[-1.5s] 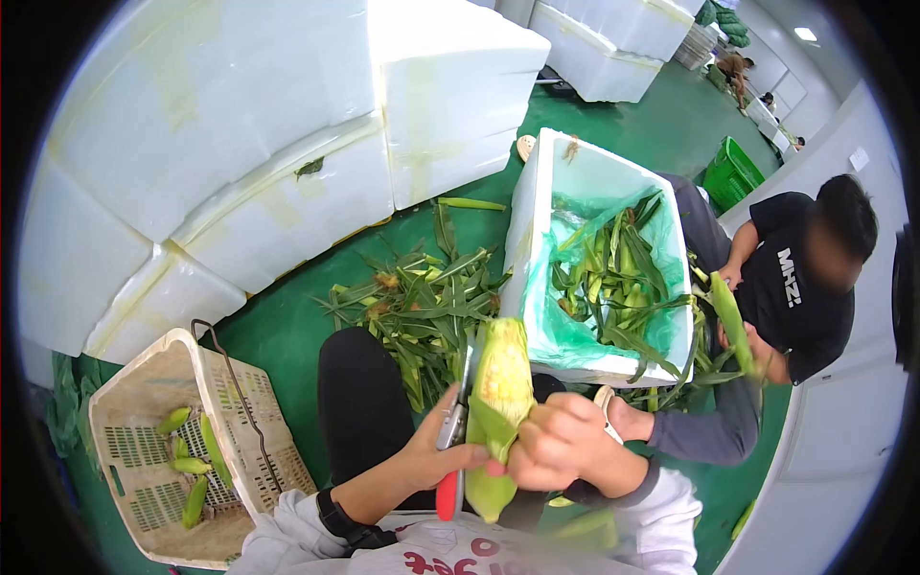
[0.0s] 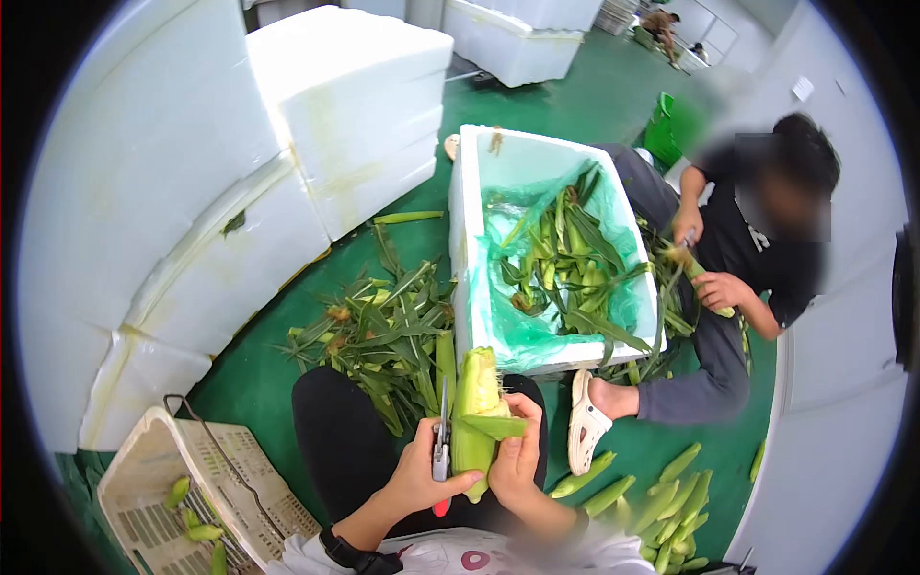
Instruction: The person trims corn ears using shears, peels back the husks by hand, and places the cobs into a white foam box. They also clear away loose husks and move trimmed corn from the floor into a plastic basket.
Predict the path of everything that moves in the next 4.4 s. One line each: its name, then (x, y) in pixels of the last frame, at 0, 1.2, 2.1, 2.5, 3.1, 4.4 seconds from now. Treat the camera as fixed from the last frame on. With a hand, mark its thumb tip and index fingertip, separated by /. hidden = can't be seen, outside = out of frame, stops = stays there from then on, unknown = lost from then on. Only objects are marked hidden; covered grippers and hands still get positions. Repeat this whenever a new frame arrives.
red-handled pruning shears: (441, 448) (391, 321) (371, 268) (481, 344) (412, 434) (458, 405)
partly peeled corn ear: (476, 421) (666, 489) hidden hidden hidden hidden
green corn ear: hidden hidden (550, 249) (621, 301) (456, 364) (485, 353)
left hand: (481, 477)/(452, 424) (403, 336)/(394, 301) (384, 281)/(399, 275) (514, 385)/(484, 321) (447, 445)/(419, 415) (490, 432)/(457, 388)
right hand: (511, 432)/(504, 414) (670, 474)/(680, 467) (556, 239)/(546, 244) (723, 301)/(668, 268) (498, 414)/(497, 383) (479, 398)/(487, 369)

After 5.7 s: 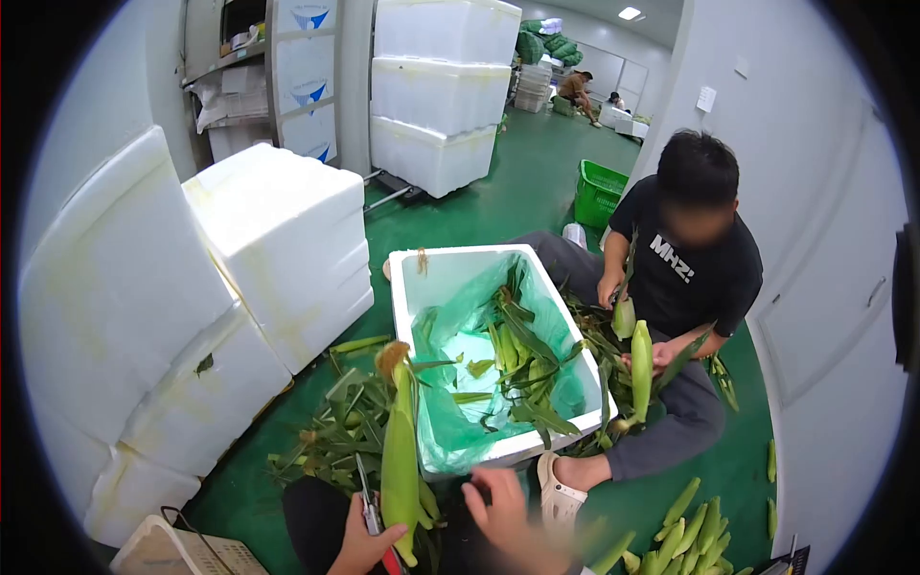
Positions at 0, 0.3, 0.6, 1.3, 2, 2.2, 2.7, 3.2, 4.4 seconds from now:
red-handled pruning shears: (372, 515) (404, 513) (390, 529) (423, 529) (416, 516) (414, 510) (394, 535) (398, 535) (396, 521)
green corn ear: (400, 467) (462, 442) (506, 443) (493, 468) (443, 509) (448, 515) (451, 512) (472, 516) (421, 533)
left hand: (407, 526)/(383, 495) (428, 531)/(402, 498) (381, 527)/(408, 519) (438, 543)/(434, 513) (435, 538)/(412, 487) (424, 534)/(405, 486) (403, 556)/(409, 532) (414, 551)/(409, 531) (425, 531)/(409, 496)
right hand: (462, 487)/(475, 460) (442, 482)/(443, 462) (504, 450)/(503, 435) (470, 470)/(501, 445) (437, 526)/(453, 488) (439, 530)/(455, 492) (479, 536)/(457, 493) (476, 524)/(462, 498) (403, 507)/(431, 518)

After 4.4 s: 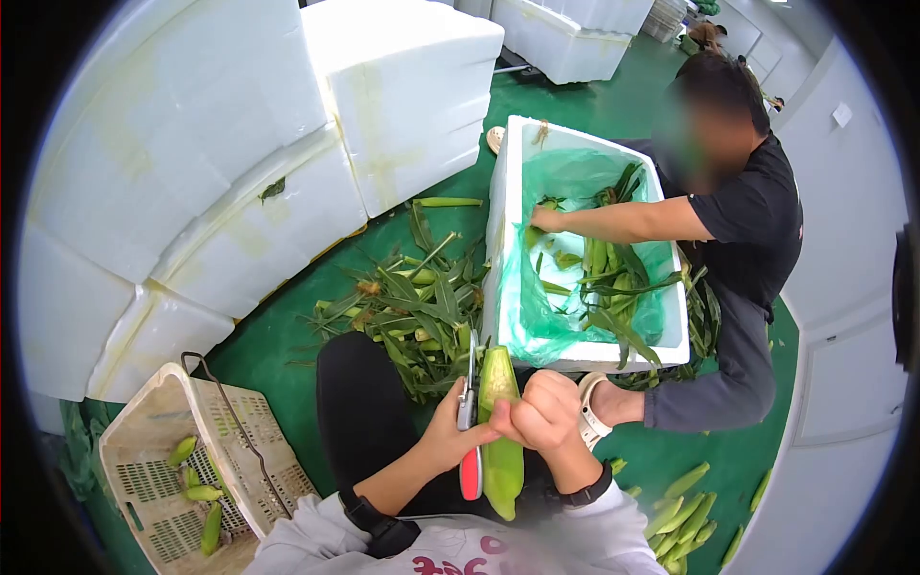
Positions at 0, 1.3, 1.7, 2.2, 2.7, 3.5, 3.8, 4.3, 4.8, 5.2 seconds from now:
red-handled pruning shears: (469, 408) (422, 355) (437, 405) (301, 443) (192, 492) (351, 396) (454, 416) (452, 409) (450, 402) (449, 398)
green corn ear: (500, 431) (488, 415) (493, 411) (357, 408) hidden hidden hidden hidden hidden (189, 464)
thick green corn ear: hidden hidden hidden hidden hidden hidden hidden (609, 305) (623, 284) (638, 260)
left hand: (504, 429)/(490, 381) (457, 375)/(445, 339) (479, 437)/(454, 381) (330, 484)/(312, 425) (180, 491)/(169, 483) (349, 402)/(363, 378) (446, 437)/(470, 388) unknown
right hand: (498, 395)/(526, 416) (513, 462)/(512, 450) (525, 438)/(505, 432) (469, 318)/(462, 316) (521, 343)/(523, 313) (490, 422)/(486, 384) (604, 318)/(595, 307) unknown

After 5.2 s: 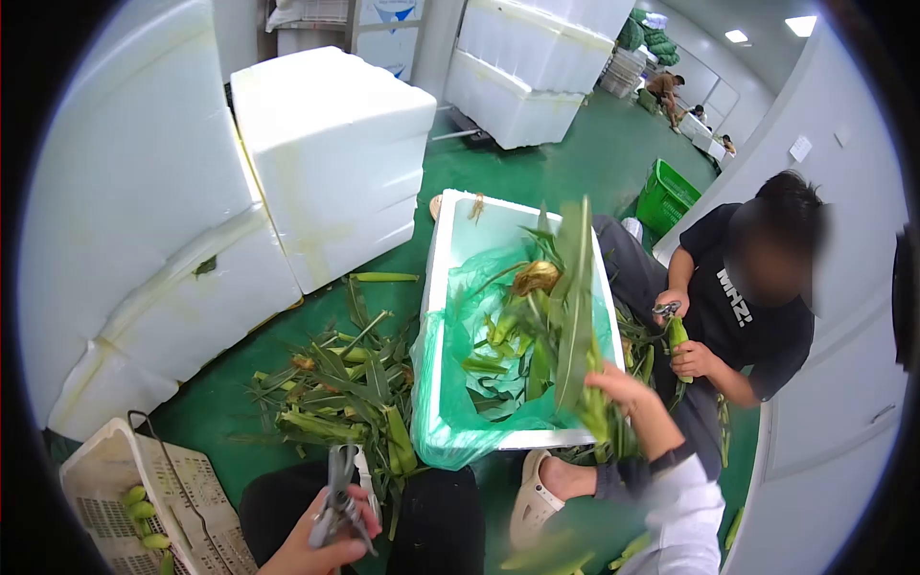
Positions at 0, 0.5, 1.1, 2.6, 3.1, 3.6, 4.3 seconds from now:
red-handled pruning shears: (339, 499) (312, 482) (360, 485) (346, 488) (354, 507) (364, 511) (372, 526)
thick green corn ear: (563, 345) (336, 442) (422, 456) (421, 483) (420, 490) (417, 503) (432, 514)
bunch of loose husks: (592, 402) (427, 470) hidden hidden hidden hidden hidden
left hand: (365, 544)/(360, 491) (350, 479)/(325, 445) (376, 512)/(374, 477) (350, 506)/(350, 466) (358, 530)/(360, 491) (368, 533)/(377, 496) (375, 548)/(389, 507)
right hand: (576, 379)/(569, 361) (409, 473)/(401, 451) (437, 443)/(430, 427) (431, 521)/(434, 475) (445, 531)/(435, 492) (452, 535)/(431, 504) (452, 509)/(430, 495)

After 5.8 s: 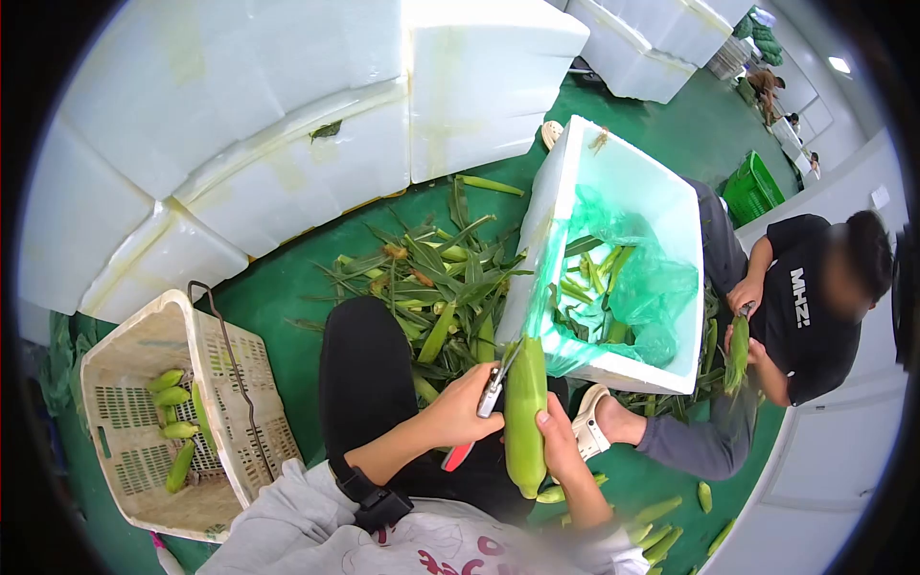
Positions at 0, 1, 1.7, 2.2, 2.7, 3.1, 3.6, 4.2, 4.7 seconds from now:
red-handled pruning shears: (490, 394) (479, 420) (472, 417) (489, 400) (386, 273) (368, 253) (417, 251) (415, 237) (405, 236)
thick green corn ear: (525, 414) (519, 412) (515, 416) (614, 475) (615, 551) hidden hidden hidden hidden
left hand: (497, 412)/(501, 373) (508, 454)/(494, 392) (494, 463)/(485, 400) (499, 433)/(507, 390) (393, 267)/(400, 231) (385, 274)/(367, 231) (430, 264)/(419, 246) (429, 247)/(416, 237) (424, 260)/(407, 225)
right hand: (541, 409)/(526, 395) (535, 397)/(563, 412) (547, 397)/(570, 390) (611, 486)/(595, 466) (627, 531)/(642, 539) (621, 353)/(620, 328) (686, 299)/(691, 289) (605, 326)/(598, 325) (731, 264)/(737, 250)

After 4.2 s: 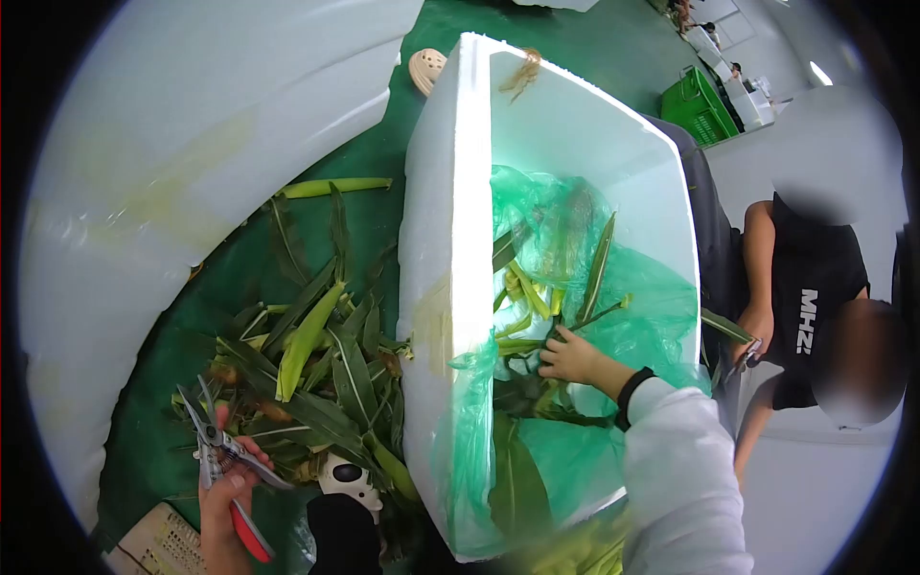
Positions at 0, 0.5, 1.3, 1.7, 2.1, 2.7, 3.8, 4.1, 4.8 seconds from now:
red-handled pruning shears: (214, 440) outside outside outside outside outside outside outside outside
long leafy corn ear: hidden (782, 356) outside outside outside outside outside outside outside
left hand: (239, 479)/(221, 409) outside/(185, 548) outside outside outside outside outside outside outside
right hand: (559, 371)/(548, 370) (793, 376)/(802, 341) outside outside outside outside outside outside outside

